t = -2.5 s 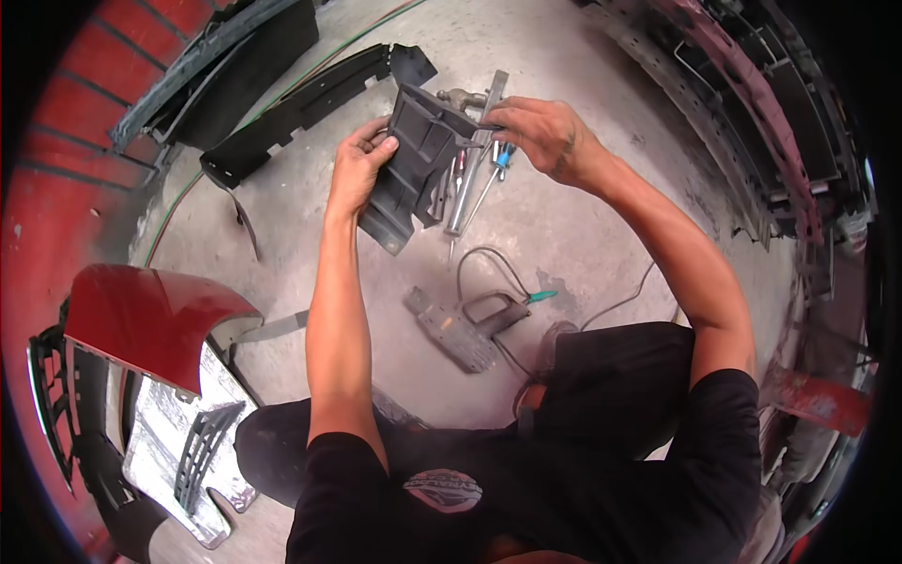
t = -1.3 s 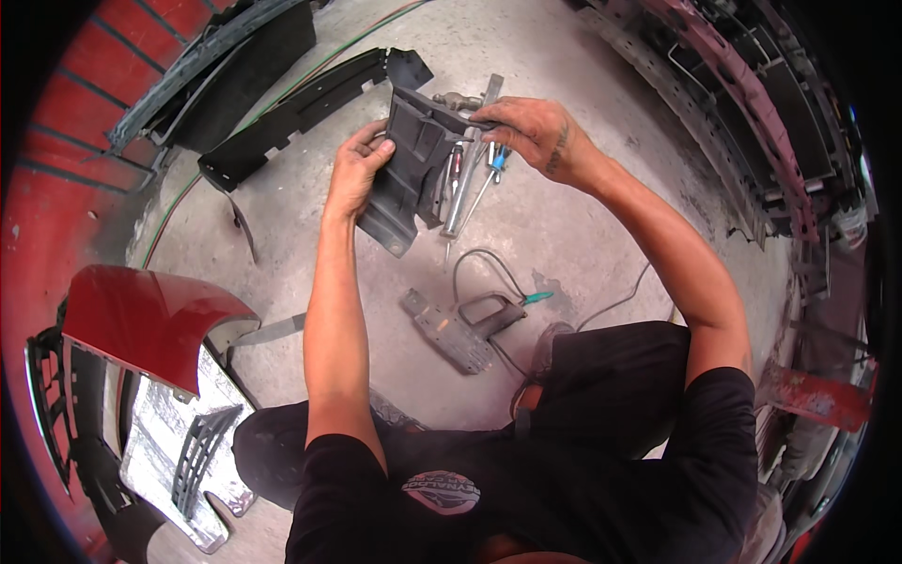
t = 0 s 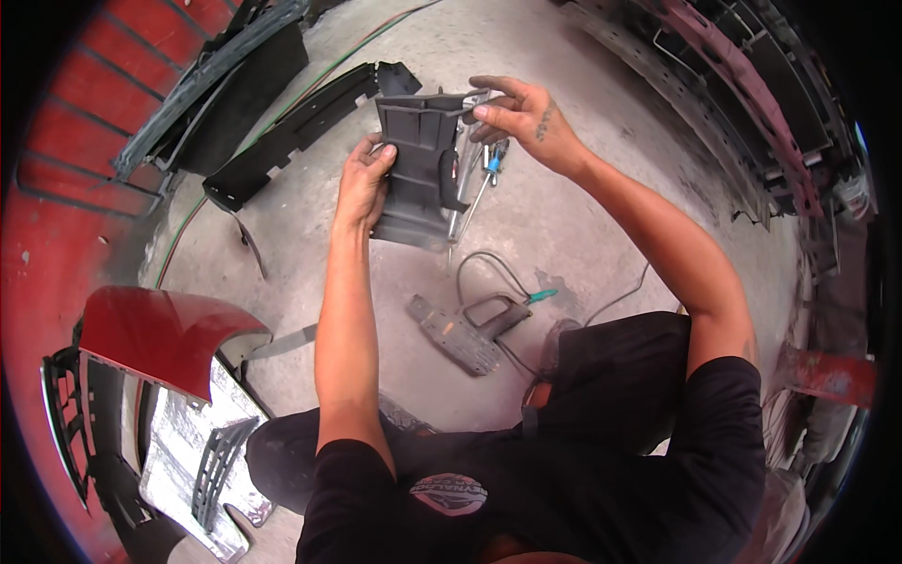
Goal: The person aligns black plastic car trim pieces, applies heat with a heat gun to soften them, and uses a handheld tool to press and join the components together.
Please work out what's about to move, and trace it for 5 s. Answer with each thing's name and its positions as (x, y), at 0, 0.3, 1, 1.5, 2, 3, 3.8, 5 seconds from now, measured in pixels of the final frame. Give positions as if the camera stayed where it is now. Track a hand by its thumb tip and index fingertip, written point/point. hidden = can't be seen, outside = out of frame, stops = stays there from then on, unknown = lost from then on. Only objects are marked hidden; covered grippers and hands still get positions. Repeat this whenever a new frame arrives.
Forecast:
large ribbed black plastic trim piece: (419, 162) (431, 156) (462, 151) (461, 162) (433, 136) (448, 126) (429, 123) (438, 95)
small black plastic trim piece: hidden hidden (434, 192) (438, 209) (448, 177) (459, 169) (459, 160) (365, 136)
left hand: (395, 147)/(394, 133) (405, 141)/(402, 131) (426, 133)/(427, 125) (445, 141)/(422, 129) (390, 149)/(392, 145) (410, 134)/(407, 129) (409, 123)/(375, 119) (351, 121)/(319, 124)
right hand: (475, 115)/(468, 88) (469, 141)/(469, 117) (477, 136)/(490, 136) (476, 130)/(481, 123) (491, 137)/(467, 128) (501, 127)/(485, 123) (506, 142)/(492, 129) (494, 137)/(475, 121)

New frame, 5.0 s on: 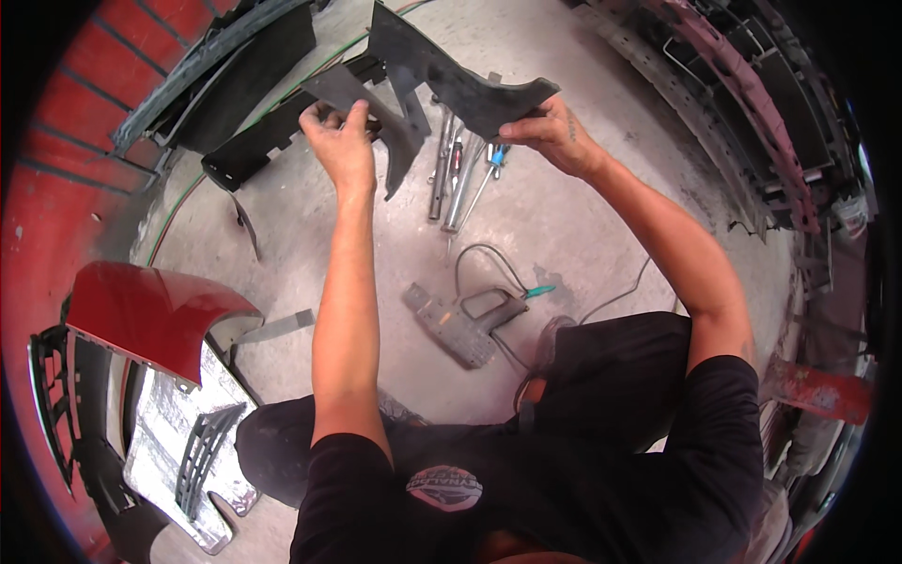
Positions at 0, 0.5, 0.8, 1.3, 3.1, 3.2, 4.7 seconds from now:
large ribbed black plastic trim piece: (454, 82) (449, 78) (449, 85) (449, 105) (396, 145) (394, 143) (439, 100)
small black plastic trim piece: (375, 118) (368, 138) (377, 135) (386, 145) (338, 213) (336, 213) (313, 225)
left hand: (362, 102)/(328, 104) (356, 123)/(330, 123) (353, 121)/(330, 120) (353, 117)/(340, 119) (318, 197)/(294, 191) (317, 192)/(292, 185) (373, 113)/(378, 109)
right hand: (507, 127)/(489, 111) (510, 121)/(480, 110) (507, 123)/(480, 112) (491, 144)/(487, 136) (486, 151)/(459, 146) (485, 149)/(457, 144) (498, 110)/(482, 91)

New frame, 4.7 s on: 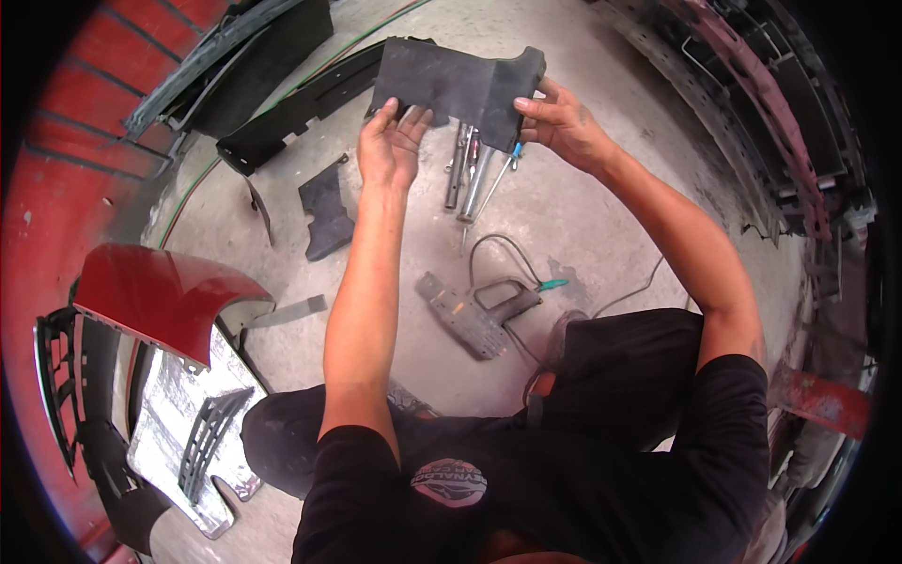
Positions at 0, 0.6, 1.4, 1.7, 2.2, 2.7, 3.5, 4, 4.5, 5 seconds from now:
large ribbed black plastic trim piece: (459, 87) (457, 90) (435, 105) (434, 103) (447, 117) (464, 105) (451, 108) (455, 110) (450, 101) (401, 135)
left hand: (392, 99)/(397, 95) (439, 108)/(440, 114) (430, 116)/(439, 97) (427, 113)/(438, 97) (427, 116)/(415, 99) (455, 113)/(436, 94) (450, 115)/(425, 89) (455, 115)/(436, 87) (463, 114)/(437, 85) (385, 127)/(380, 116)
right hand: (519, 99)/(502, 80) (513, 103)/(506, 80) (485, 153)/(475, 131) (486, 158)/(476, 136) (502, 151)/(481, 129) (505, 112)/(507, 122) (495, 134)/(505, 142) (498, 128)/(509, 140) (501, 128)/(507, 140) (524, 193)/(517, 173)

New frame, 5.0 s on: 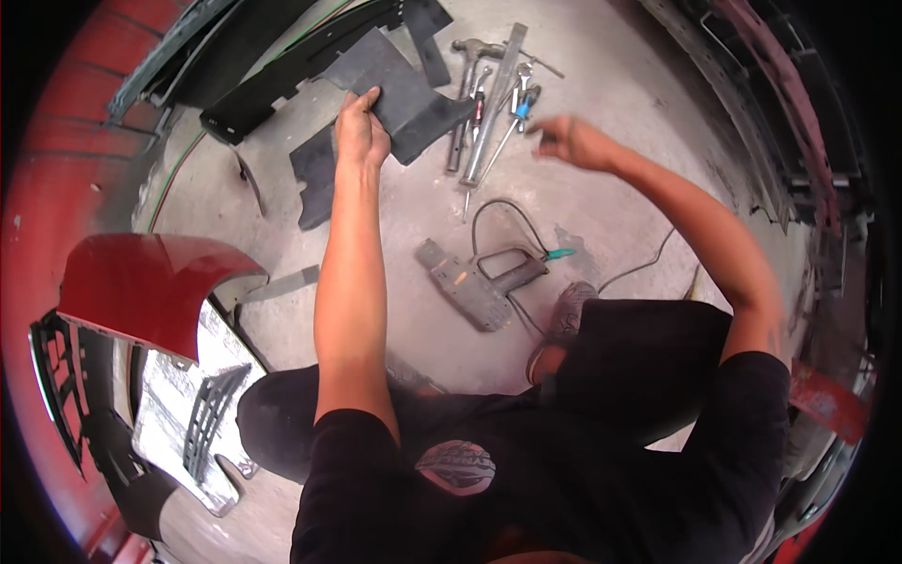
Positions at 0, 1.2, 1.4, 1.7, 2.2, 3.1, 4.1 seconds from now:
large ribbed black plastic trim piece: (396, 96) (396, 173) (396, 170) (402, 183) (401, 184) (385, 172) (394, 219)
corded heat gun: (472, 283) (478, 243) (482, 195) (473, 175) (462, 217) (509, 150) (463, 177)
left hand: (378, 88)/(373, 76) (377, 170)/(374, 168) (378, 171)/(375, 169) (383, 183)/(379, 182) (381, 146)/(380, 122) (372, 159)/(368, 142) (375, 261)/(388, 251)
right hand: (531, 159)/(523, 137) (522, 267)/(498, 236) (516, 220)/(509, 198) (505, 186)/(499, 175) (503, 224)/(491, 210) (539, 167)/(524, 164) (487, 177)/(477, 178)

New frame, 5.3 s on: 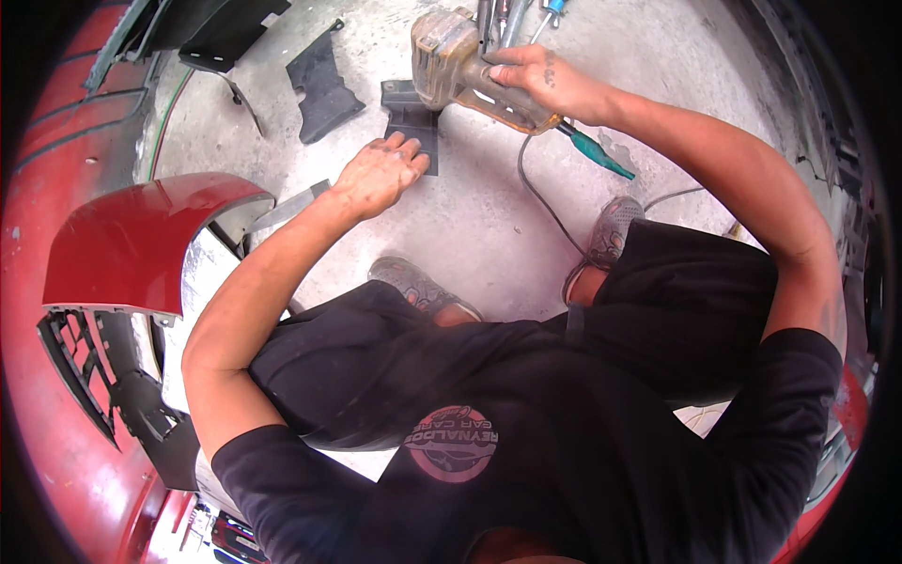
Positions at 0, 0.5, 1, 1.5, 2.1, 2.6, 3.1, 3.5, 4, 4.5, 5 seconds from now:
corded heat gun: (465, 70) (453, 68) (470, 70) (473, 67) (442, 63) (431, 61) (459, 66) (463, 67) (467, 65) stops
right hand: (490, 72)/(485, 66) (484, 67)/(476, 72) (501, 75)/(495, 66) (498, 73)/(492, 63) (475, 63)/(465, 64) (461, 68)/(451, 58) (491, 70)/(484, 65) (493, 72)/(490, 61) (496, 71)/(495, 56) stops

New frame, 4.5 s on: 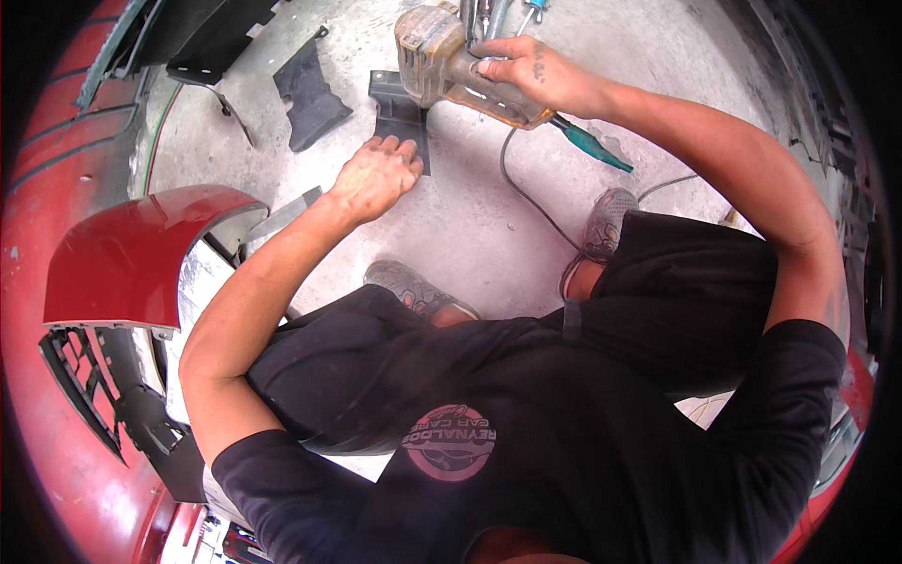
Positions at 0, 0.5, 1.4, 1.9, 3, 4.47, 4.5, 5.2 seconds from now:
large ribbed black plastic trim piece: (399, 117) (397, 122) (401, 123) (406, 122) (404, 120) (373, 97) (364, 91) (340, 90)
corded heat gun: (450, 65) (451, 70) (431, 64) (426, 63) (453, 65) (468, 25) (468, 20) (449, 17)
left hand: (398, 178)/(403, 169) (396, 177)/(400, 169) (394, 177)/(400, 167) (396, 174)/(401, 162) (392, 173)/(398, 163) (346, 108)/(345, 88) (335, 98)/(331, 78) (281, 96)/(290, 93)
right hand: (479, 67)/(477, 52) (484, 68)/(479, 54) (461, 63)/(459, 52) (458, 63)/(452, 53) (489, 63)/(483, 50) (507, 26)/(495, 12) (511, 19)/(496, 6) (511, 19)/outside

